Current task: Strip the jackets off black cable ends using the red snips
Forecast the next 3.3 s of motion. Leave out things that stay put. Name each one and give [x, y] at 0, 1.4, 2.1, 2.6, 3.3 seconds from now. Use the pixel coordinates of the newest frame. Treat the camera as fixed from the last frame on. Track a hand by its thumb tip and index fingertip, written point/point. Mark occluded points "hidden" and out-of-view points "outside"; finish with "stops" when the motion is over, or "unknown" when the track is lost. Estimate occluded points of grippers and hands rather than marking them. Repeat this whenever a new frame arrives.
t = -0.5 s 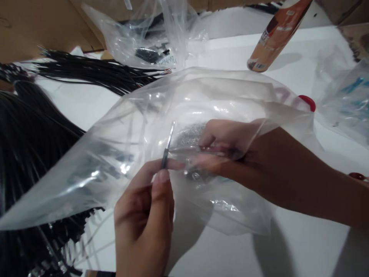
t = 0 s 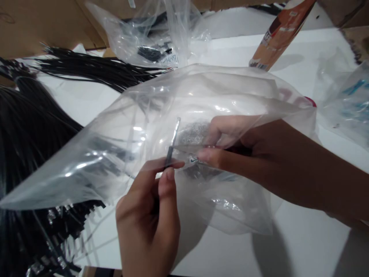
left hand: [172, 165]/[183, 165] [173, 171]/[179, 157] [175, 171]/[177, 160] [174, 170]/[181, 157] [173, 169]/[181, 158]
right hand: [194, 152]/[221, 170] [195, 155]/[216, 165] [194, 158]/[223, 166] [197, 154]/[237, 167] [196, 154]/[231, 163]

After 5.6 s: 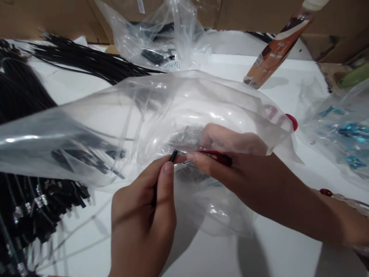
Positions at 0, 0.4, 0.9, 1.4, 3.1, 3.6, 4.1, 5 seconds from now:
black cable with stripped end: [173, 157] [174, 153] [159, 160] [149, 184] hidden hidden [159, 158] [182, 214]
red snips: [210, 155] [220, 139] [210, 159] [204, 192] [203, 181] [206, 177] [204, 159] hidden
left hand: [174, 166]/[186, 155] [173, 168]/[184, 159] [159, 163]/[170, 187] [142, 186]/[164, 192] unknown
right hand: [185, 154]/[213, 167] [197, 142]/[232, 153] [197, 167]/[213, 173] unknown

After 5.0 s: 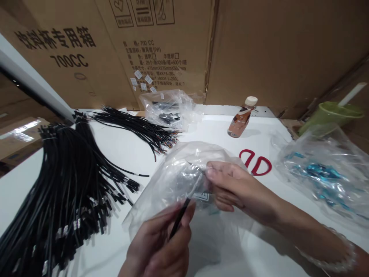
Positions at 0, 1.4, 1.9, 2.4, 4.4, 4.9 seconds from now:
black cable with stripped end: [180, 215] [178, 191] [190, 207] [184, 218] hidden [157, 242]
red snips: [205, 169] [205, 191] [211, 187] [207, 192] [205, 243] [200, 250]
left hand: [179, 204]/[185, 225] [179, 201]/[178, 190] [194, 214]/[198, 225] [180, 210]/[187, 222] unknown
right hand: [201, 167]/[212, 186] [192, 196]/[211, 199] [186, 195]/[201, 198] [183, 199]/[204, 201] [200, 265]/[212, 247] outside/[204, 256]

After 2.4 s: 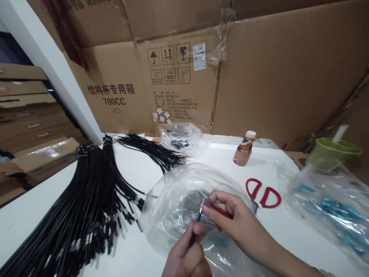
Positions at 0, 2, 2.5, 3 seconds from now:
black cable with stripped end: [195, 231] hidden [173, 245] [186, 225]
red snips: [214, 206] [212, 243] [209, 249] [209, 227]
right hand: [195, 209]/[213, 217] [209, 249]/[219, 254] [204, 256]/[212, 263] [200, 227]/[213, 245]

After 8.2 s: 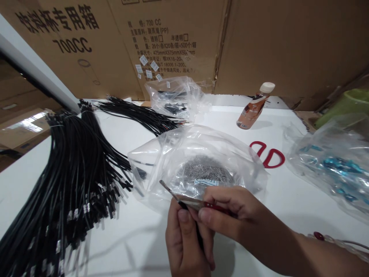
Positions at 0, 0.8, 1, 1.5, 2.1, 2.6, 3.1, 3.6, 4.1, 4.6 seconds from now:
black cable with stripped end: [183, 206] [203, 177] [202, 173] [193, 190] [189, 191] [190, 191] [191, 187] [192, 187] [191, 185] [193, 181]
red snips: [206, 206] [213, 164] [219, 160] [227, 172] [221, 178] [220, 178] [220, 178] [220, 177] [225, 165] [234, 167]
left hand: [184, 204]/[196, 199] [200, 156]/[209, 170] [200, 157]/[209, 171] [194, 176]/[202, 203] [190, 177]/[197, 207] [189, 178]/[196, 207] [190, 183]/[198, 210] [190, 184]/[195, 212] [202, 171]/[202, 180] [199, 183]/[203, 196]
right hand: [192, 217]/[214, 239] [204, 160]/[212, 175] [209, 151]/[221, 172] [211, 179]/[235, 185] [205, 185]/[228, 192] [204, 183]/[227, 190] [203, 184]/[226, 189] [204, 186]/[228, 191] [210, 168]/[230, 178] [225, 176]/[241, 187]

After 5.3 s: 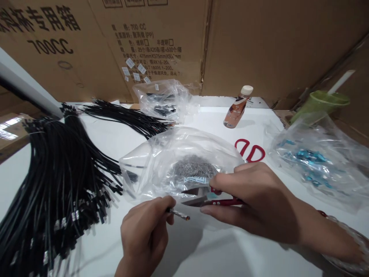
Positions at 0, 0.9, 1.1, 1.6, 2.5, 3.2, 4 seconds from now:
black cable with stripped end: [171, 211] [166, 211] [166, 209] [169, 200] [167, 212] [175, 214] [171, 217]
red snips: [212, 197] [195, 209] [195, 208] [194, 200] [204, 169] [208, 153] [200, 145]
left hand: [161, 208]/[176, 209] [169, 208]/[182, 223] [170, 207]/[183, 222] [171, 202]/[183, 218] [185, 146]/[186, 143] [179, 160]/[190, 157] [200, 182]/[190, 171]
right hand: [202, 211]/[225, 206] [190, 218]/[209, 216] [191, 216]/[209, 214] [187, 206]/[208, 208] [192, 173]/[207, 182] [192, 152]/[198, 162] [189, 148]/[193, 147]

